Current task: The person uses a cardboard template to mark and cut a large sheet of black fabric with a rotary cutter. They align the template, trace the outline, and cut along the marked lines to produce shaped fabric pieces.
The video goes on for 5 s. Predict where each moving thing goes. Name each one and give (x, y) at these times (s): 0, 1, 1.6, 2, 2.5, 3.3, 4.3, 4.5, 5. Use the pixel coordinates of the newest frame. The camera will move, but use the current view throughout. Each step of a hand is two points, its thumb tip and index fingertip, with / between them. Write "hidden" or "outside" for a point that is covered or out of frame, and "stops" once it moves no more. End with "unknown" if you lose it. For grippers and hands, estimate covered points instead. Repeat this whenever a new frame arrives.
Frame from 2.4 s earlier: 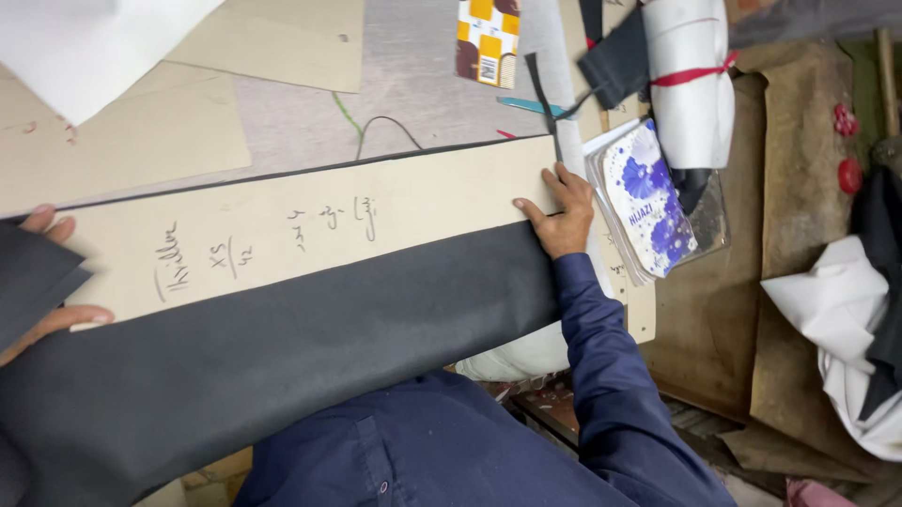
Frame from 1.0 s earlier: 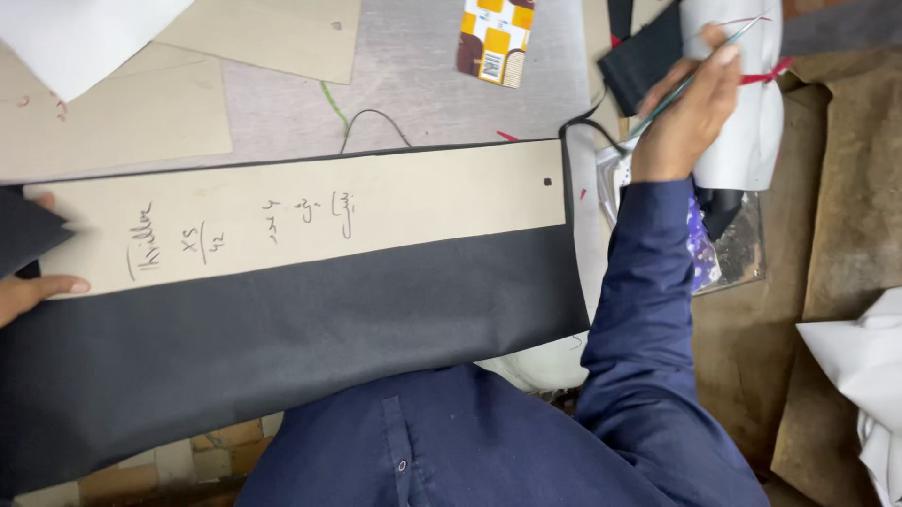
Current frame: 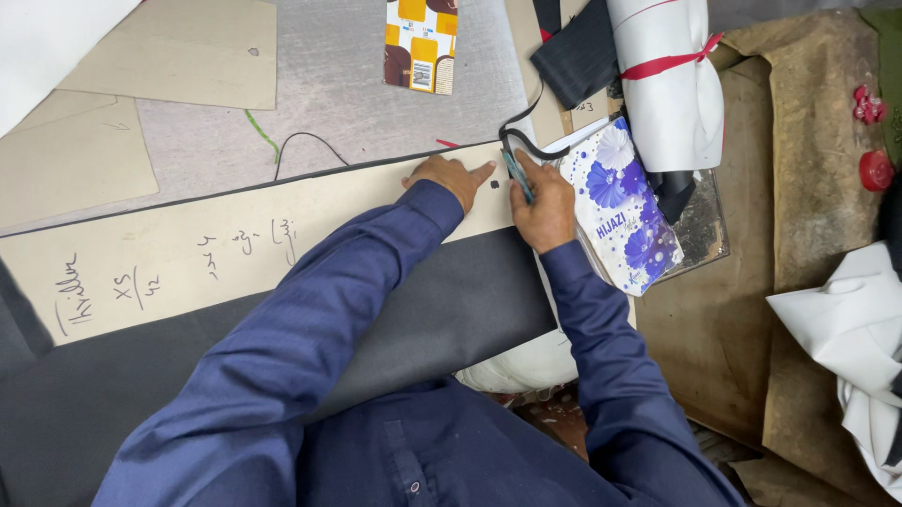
long cardboard template: (268, 241) (268, 241) (268, 241) (268, 241) (242, 245) stops
teal cutting knife: (517, 176) (516, 179) (543, 213) (490, 223) (519, 230) (516, 230) (25, 368) outside outside
left hand: (456, 200)/(491, 159) (447, 195)/(495, 152) (461, 189)/(484, 162) (282, 280)/(270, 246) (68, 347)/(42, 330) (68, 350)/(42, 334) outside outside outside
right hand: (516, 184)/(519, 151) (511, 179)/(510, 156) (541, 232)/(541, 209) (476, 226)/(492, 208) (489, 234)/(529, 232) (493, 244)/(513, 252) outside outside outside

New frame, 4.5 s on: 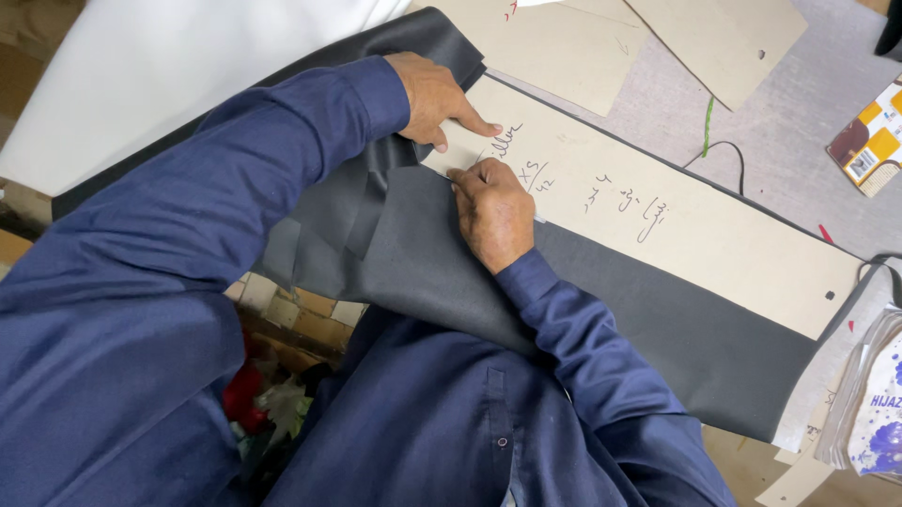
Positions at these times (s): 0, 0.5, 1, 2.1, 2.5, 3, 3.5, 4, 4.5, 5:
long cardboard template: (648, 220) (648, 220) (648, 220) (648, 220) (655, 220) (654, 219) (690, 232) (681, 228) (684, 223) (654, 203)
teal cutting knife: (493, 197) (456, 171) (593, 239) (812, 339) (879, 369) (864, 340) (883, 347) (887, 338) (874, 318) (834, 310)
large black fabric sheet: (409, 239) (409, 239) (409, 239) (409, 239) (409, 239) (409, 239) (409, 239) (428, 245) (426, 243) (413, 233)
left hand: (442, 148)/(497, 135) (408, 144)/(491, 131) (424, 141)/(498, 133) (657, 220)/(701, 240) (615, 234)/(652, 228) (602, 239)/(621, 231) (538, 223)/(529, 162) (454, 131)/(454, 125) (477, 142)/(495, 108) (374, 49)/(395, 38)
right hand: (458, 186)/(452, 174) (418, 165)/(414, 153) (558, 224)/(549, 211) (901, 386)/(900, 376) (859, 346)/(893, 362) (830, 326)/(869, 337) (839, 322)/(873, 322) (846, 316)/(872, 320) (837, 317)/(878, 302) (780, 294)/(845, 288)

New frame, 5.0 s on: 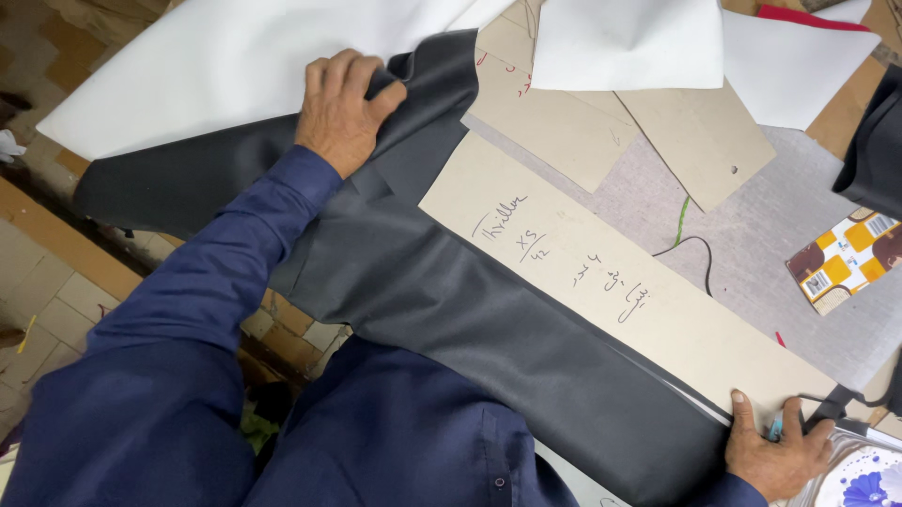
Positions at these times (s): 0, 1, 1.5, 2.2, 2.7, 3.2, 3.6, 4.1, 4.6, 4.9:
long cardboard template: (631, 300) (631, 300) (631, 300) (631, 300) (631, 300) (631, 300) (631, 300) (631, 300) (631, 300) (600, 295)
teal cutting knife: (775, 425) (772, 303) (506, 139) (483, 142) (511, 115) (583, 127) (474, 246) (496, 272) (631, 282) (662, 289)
large black fabric sheet: (388, 268) (376, 261) (367, 250) (367, 250) (367, 250) (367, 250) (365, 261) (373, 272) stops
left hand: (382, 98)/(402, 93) (416, 186)/(421, 167) (412, 174)/(410, 141) (422, 190)/(408, 121) (423, 188)/(405, 111) (414, 197)/(423, 170) (411, 181)/(422, 169) (408, 184)/(419, 173) (410, 186)/(426, 163) (420, 194)/(439, 153)
right hand: (726, 399)/(787, 406) (731, 298)/(750, 284) (445, 145)/(405, 141) (420, 167)/(393, 171) (445, 136)/(423, 131) (497, 112)/(486, 101) (414, 207)/(408, 192) (416, 216)/(407, 197) (564, 278)/(599, 239) (611, 297)/(655, 273)

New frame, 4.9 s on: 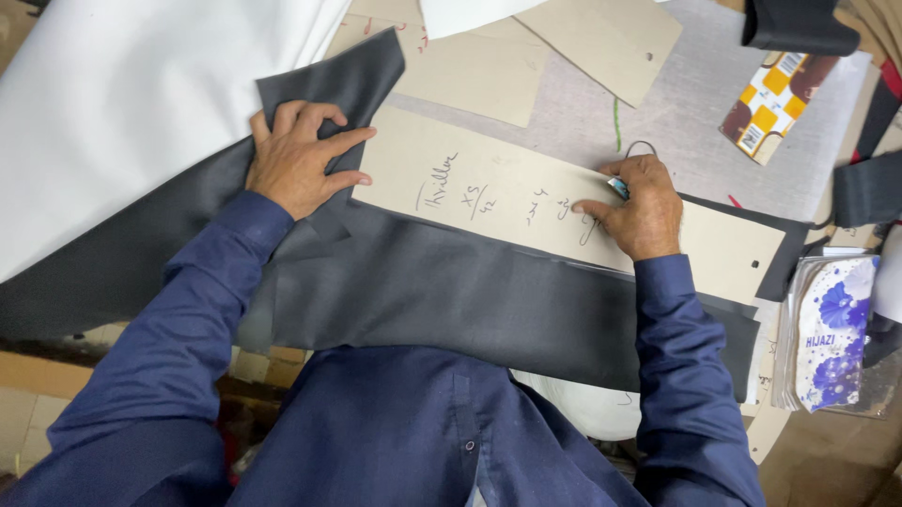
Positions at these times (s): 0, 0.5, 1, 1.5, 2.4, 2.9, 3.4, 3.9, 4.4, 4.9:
long cardboard template: (567, 214) (672, 152) stops
teal cutting knife: (619, 187) (508, 147) (466, 184) (513, 161) (499, 130) (543, 132) (582, 134) (582, 134) (660, 95) (483, 206)
large black fabric sheet: (352, 275) (352, 275) (352, 275) (374, 281) (432, 289) (455, 273) (446, 278) (438, 277) (437, 292) (433, 293)
rectangular black fabric piece: (733, 218) (733, 218) (757, 230) (735, 242) (680, 232) (645, 227) (620, 224) (567, 190) stops
left hand: (367, 184)/(370, 137) (416, 228)/(394, 132) (420, 223)/(403, 148) (441, 219)/(430, 197) (503, 212)/(467, 236) (491, 198)/(480, 211) (490, 195)/(480, 201) (472, 200)/(473, 191) (464, 195)/(467, 181) (458, 198)/(468, 175)
right hand: (578, 212)/(608, 176) (512, 179)/(537, 116) (503, 197)/(507, 172) (539, 176)/(557, 158) (527, 156)/(535, 103) unknown

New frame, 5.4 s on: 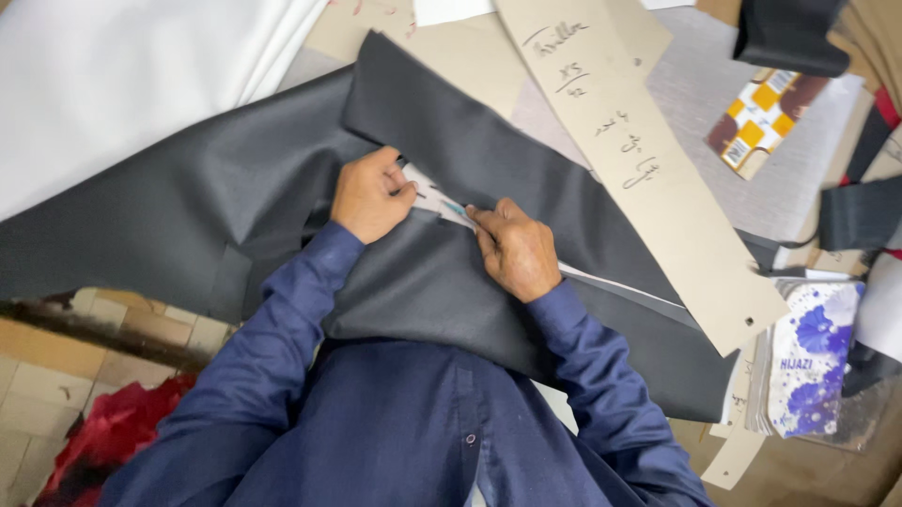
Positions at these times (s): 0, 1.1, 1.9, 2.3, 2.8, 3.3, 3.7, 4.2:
long cardboard template: (634, 158) (604, 132) (677, 139) (696, 116) (800, 149) (729, 142) stops
teal cutting knife: (457, 210) (700, 263) (728, 267) (734, 286) (741, 309) (635, 366) (829, 311) (743, 255)
large black fabric sheet: (374, 268) (415, 223) stops
rectangular black fabric piece: (536, 190) (546, 184) (599, 209) (768, 233) (866, 111) outside outside (774, 121)
left hand: (413, 180)/(401, 169) (499, 188)/(472, 146) (596, 199)/(569, 166) (786, 219)/(837, 192) outside unknown
right hand: (482, 230)/(475, 209) (681, 266)/(727, 258) (714, 275)/(727, 288) (726, 275)/(730, 274) (804, 279)/(775, 268) (666, 338)/(652, 341) (830, 267)/(872, 251) (758, 231)/(734, 243)

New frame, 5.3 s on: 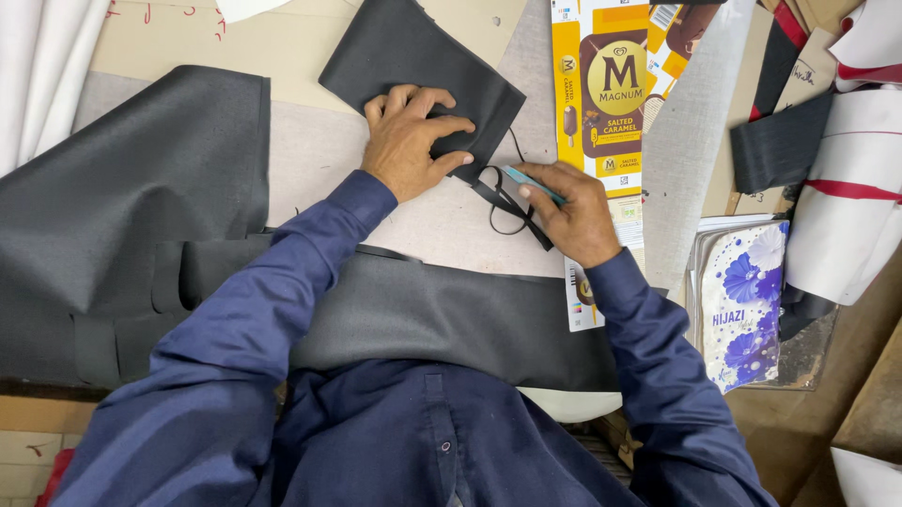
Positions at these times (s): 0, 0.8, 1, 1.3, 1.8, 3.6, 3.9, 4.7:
teal cutting knife: (533, 184) (503, 226) (565, 212) (505, 154) (488, 166) (547, 253) (594, 296) (638, 214)
large black fabric sheet: (211, 275) (211, 275) (211, 275) (211, 275) (211, 275) (211, 275) (211, 275) (248, 304)
rectangular black fabric piece: (423, 77) (422, 77) (420, 78) (420, 78) (420, 78) hidden outside outside
thin black fabric scrap: (507, 211) (490, 219) (515, 254) (515, 254) (515, 254) (536, 219) (561, 251) hidden
left hand: (469, 162)/(468, 135) (477, 180)/(471, 127) (479, 195)/(471, 125) stops
right hand: (517, 194)/(521, 168) (493, 230)/(497, 222) (554, 199)/(539, 196) (512, 172)/(497, 159) (490, 173)/(484, 167) (545, 252)/(556, 240) (574, 289)/(579, 286) (580, 231)/(648, 198)

